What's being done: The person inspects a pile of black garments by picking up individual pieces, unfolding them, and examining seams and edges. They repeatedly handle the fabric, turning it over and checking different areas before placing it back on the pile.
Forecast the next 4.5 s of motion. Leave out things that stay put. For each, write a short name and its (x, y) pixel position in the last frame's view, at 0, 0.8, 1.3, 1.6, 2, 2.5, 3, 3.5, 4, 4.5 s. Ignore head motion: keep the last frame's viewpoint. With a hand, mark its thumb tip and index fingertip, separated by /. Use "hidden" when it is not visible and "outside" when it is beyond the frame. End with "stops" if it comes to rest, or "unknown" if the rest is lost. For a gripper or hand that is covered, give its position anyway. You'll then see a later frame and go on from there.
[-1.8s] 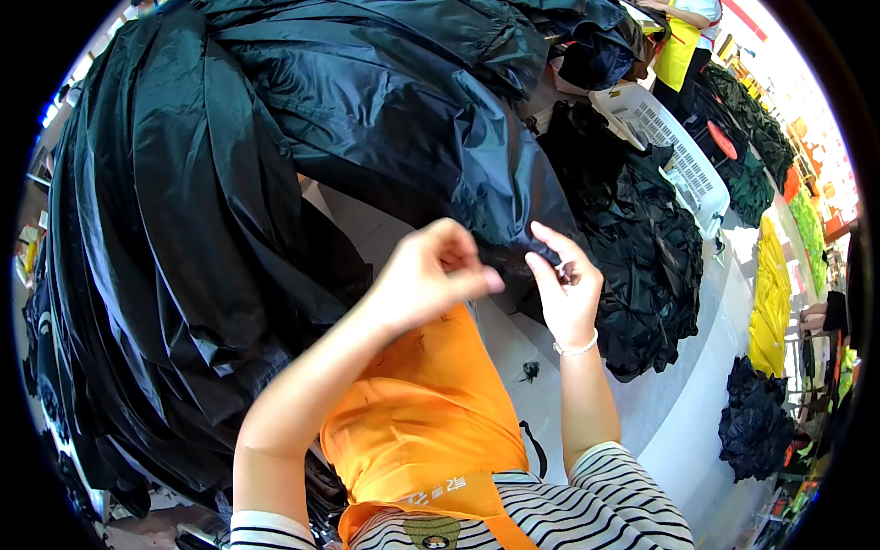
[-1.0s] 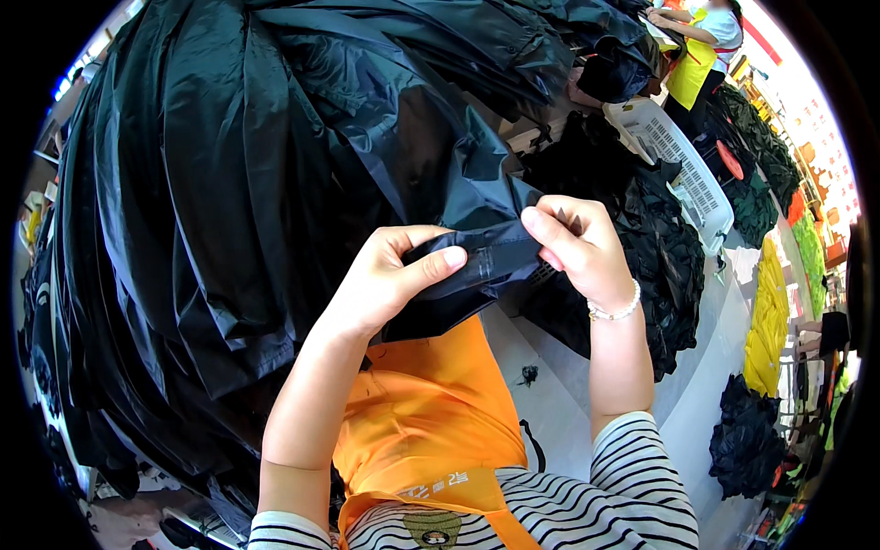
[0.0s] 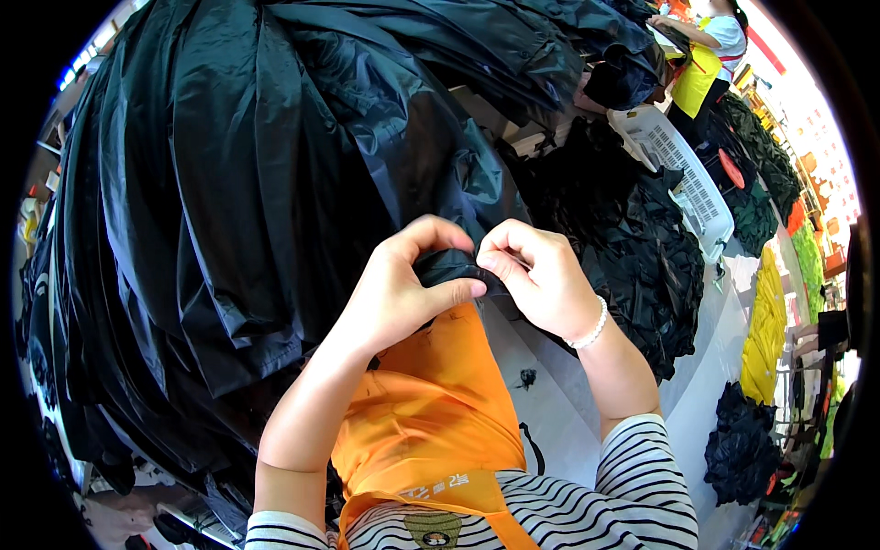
small thread snips: (520, 260) (516, 270) (511, 273) (511, 275) (511, 272) (530, 239) (530, 254) (520, 255) (485, 278) (491, 128)
black nylon garment: (419, 158) (419, 167) (415, 168) (412, 169) (410, 168) (412, 156) (414, 163) (407, 167) (408, 171) (251, 182)
left hand: (476, 272)/(463, 260) (469, 278)/(462, 270) (470, 283)/(462, 272) (467, 287)/(460, 276) (471, 291)/(458, 283) (463, 297)/(448, 291) (462, 292)/(446, 287) (460, 290)/(442, 282) (460, 291)/(445, 284) (455, 410)/(450, 359)
right hand: (482, 258)/(489, 260) (499, 282)/(506, 267) (494, 284)/(501, 268) (489, 287)/(496, 272) (485, 282)/(491, 267) (487, 244)/(492, 247) (488, 249)/(487, 257) (489, 255)/(495, 244) (472, 287)/(482, 269) (340, 337)/(319, 294)

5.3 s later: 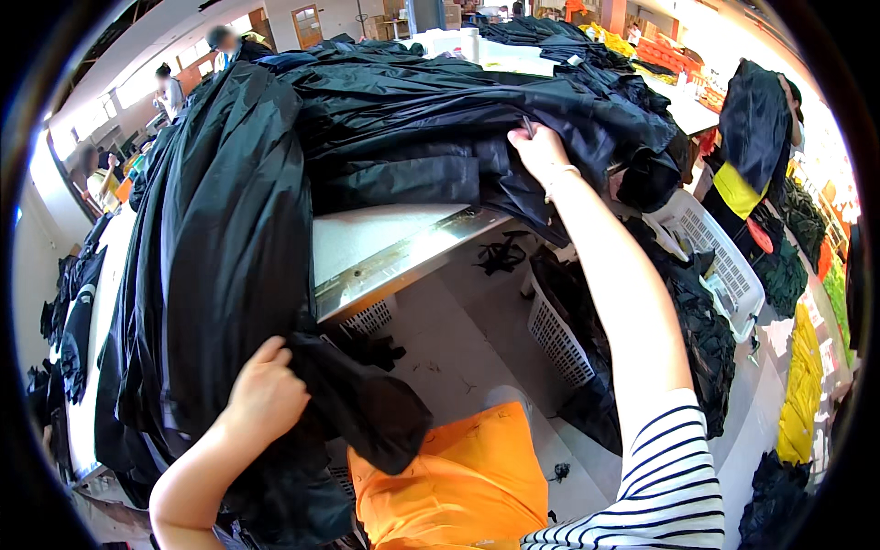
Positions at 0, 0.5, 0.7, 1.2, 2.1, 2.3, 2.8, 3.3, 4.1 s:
small thread snips: (528, 128) (456, 200) hidden hidden hidden (427, 333) (402, 309) (415, 299) (410, 333)
black nylon garment: (250, 275) (216, 352) stops
black nylon garment: (399, 179) (386, 191) (375, 214) (358, 321) (353, 320) (357, 309) (358, 313) (362, 312) (359, 303)
left hand: (311, 400)/(285, 393) (329, 337)/(333, 287) (303, 336)/(296, 303) (280, 359)/(279, 323) (317, 391)/(290, 375) (292, 355)/(288, 366) (308, 377)/(310, 328) (369, 360)/(360, 330) (382, 355)/(372, 344)
right hand: (502, 136)/(506, 142) (437, 212)/(455, 205) (401, 273)/(410, 267) (374, 428)/(381, 415) (391, 344)/(391, 336) (392, 347)/(393, 337) (376, 323)/(368, 311) (379, 316)/(378, 311) (379, 338)/(385, 333)

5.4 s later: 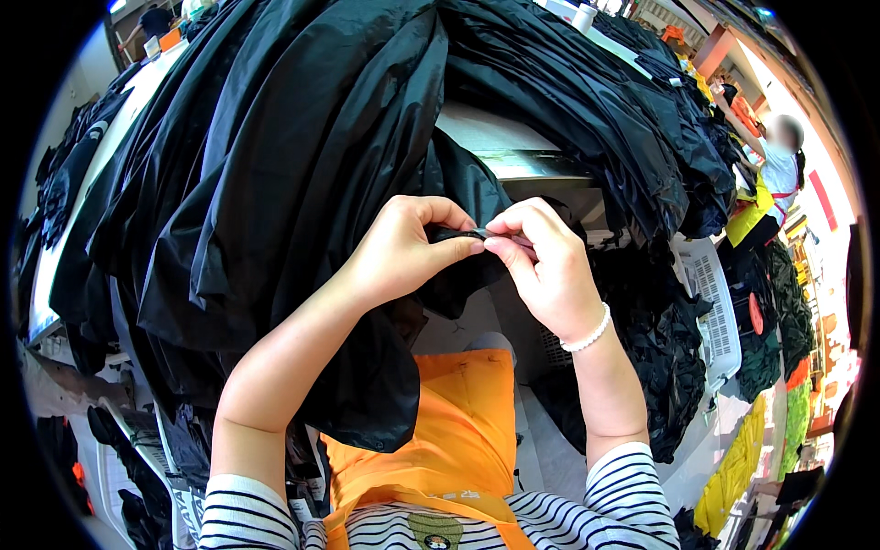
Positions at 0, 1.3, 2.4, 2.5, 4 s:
small thread snips: (509, 239) (502, 267) (520, 256) (522, 256) (520, 263)
black nylon garment: (459, 190) (469, 189) (472, 192) (474, 192) (405, 141)
left hand: (478, 247)/(463, 237) (469, 245)/(469, 233) (476, 248)/(474, 243) (476, 249)/(474, 244) (437, 303)/(423, 258)
right hand: (489, 245)/(501, 231) (496, 246)/(495, 238) (504, 263)/(511, 258) (503, 263)/(510, 258) (501, 249)/(509, 240)

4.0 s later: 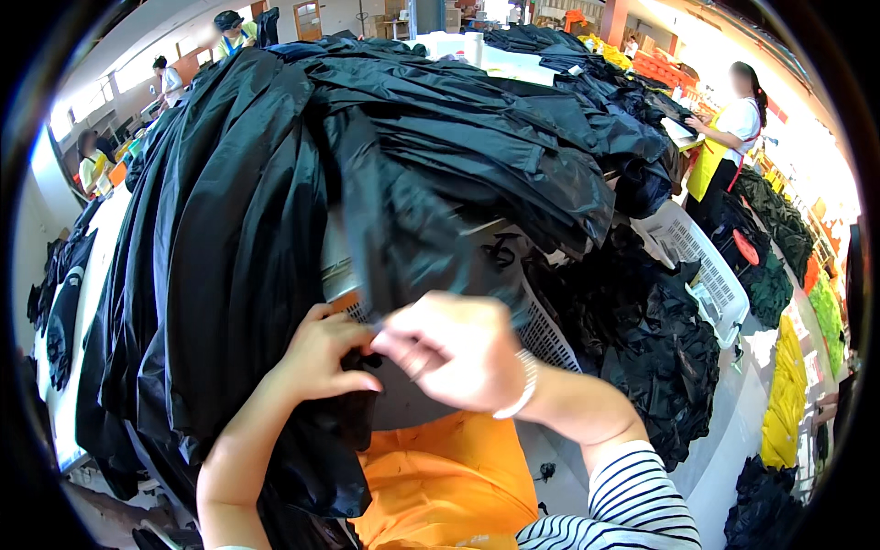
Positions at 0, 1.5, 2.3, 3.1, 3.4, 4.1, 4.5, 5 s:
small thread snips: (410, 351) (484, 320) (440, 330) (425, 325) (425, 326) (457, 315) (453, 301) (547, 286)
black nylon garment: (401, 227) (388, 250) stops
left hand: (383, 390)/(365, 352) (379, 333)/(403, 301) (389, 303)/(394, 309) (387, 309)/(393, 313) (387, 309)/(396, 314) (397, 318)/(402, 325) (406, 325)/(402, 324) (394, 303)/(395, 308)
right hand: (391, 344)/(391, 336) (448, 321)/(441, 311) (428, 336)/(439, 320) (411, 333)/(420, 316) (413, 333)/(421, 320) (421, 327)/(426, 308) (427, 309)/(432, 319) (513, 276)/(527, 261)

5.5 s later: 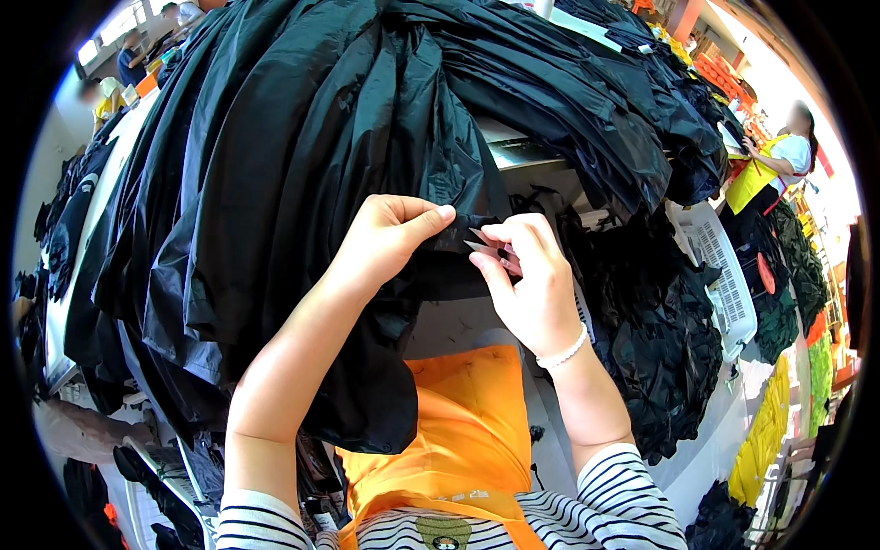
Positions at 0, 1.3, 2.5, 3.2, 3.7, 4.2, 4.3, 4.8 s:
small thread snips: (494, 250) (481, 245) (523, 265) (524, 263) (525, 262) (503, 300) (491, 290) (468, 285)
black nylon garment: (447, 154) (444, 155) (461, 189) (446, 193) (444, 207) (443, 208) (437, 203) (413, 168)
left hand: (453, 211)/(448, 227) (451, 216)/(442, 228) (438, 278)/(440, 282) (423, 273)/(421, 276) (417, 283)/(420, 290) (418, 288)/(423, 286) stops
right hand: (479, 257)/(493, 237) (469, 249)/(479, 234) (487, 262)/(492, 261) (515, 315)/(530, 318) (493, 253)/(498, 260) (505, 297)/(507, 281) (482, 299)/(491, 278) (460, 295)/(467, 280)

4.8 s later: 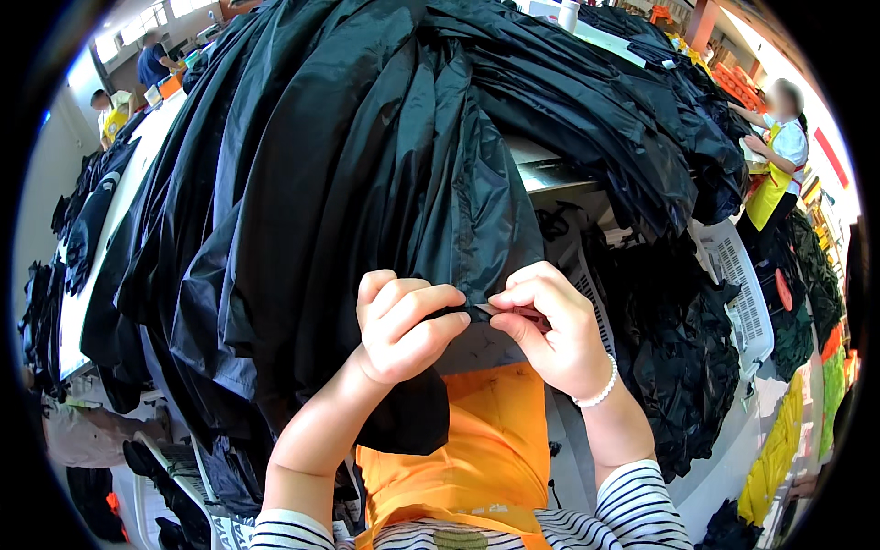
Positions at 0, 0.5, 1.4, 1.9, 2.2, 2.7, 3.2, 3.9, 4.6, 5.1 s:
small thread snips: (506, 311) (527, 310) (546, 186) (549, 148) (577, 159) (627, 181) (661, 223) (650, 223) (710, 175) (600, 193)
black nylon garment: (474, 206) (484, 202) (417, 198) (382, 183) (322, 139) (359, 165) stops
black nylon garment: hidden hidden (569, 129) (569, 129) (569, 129) (569, 129) (569, 129) (569, 129) (605, 148) (554, 134)
left hand: (455, 318)/(462, 311) (462, 323)/(469, 323) (467, 196)/(453, 176) (422, 251)/(413, 157) (302, 281)/(314, 193) (356, 265)/(351, 187) (391, 245)/(434, 208) (391, 276)/(392, 267) (413, 281)/(400, 258) (414, 287)/(400, 264)
right hand: (498, 320)/(505, 305) (490, 316)/(501, 311) (392, 314)/(384, 288) (548, 152)/(540, 119) (562, 144)/(557, 123) (608, 171)/(610, 150) (658, 230)/(678, 181) (645, 223)/(662, 197) (707, 172)/(709, 172) (610, 187)/(608, 167)

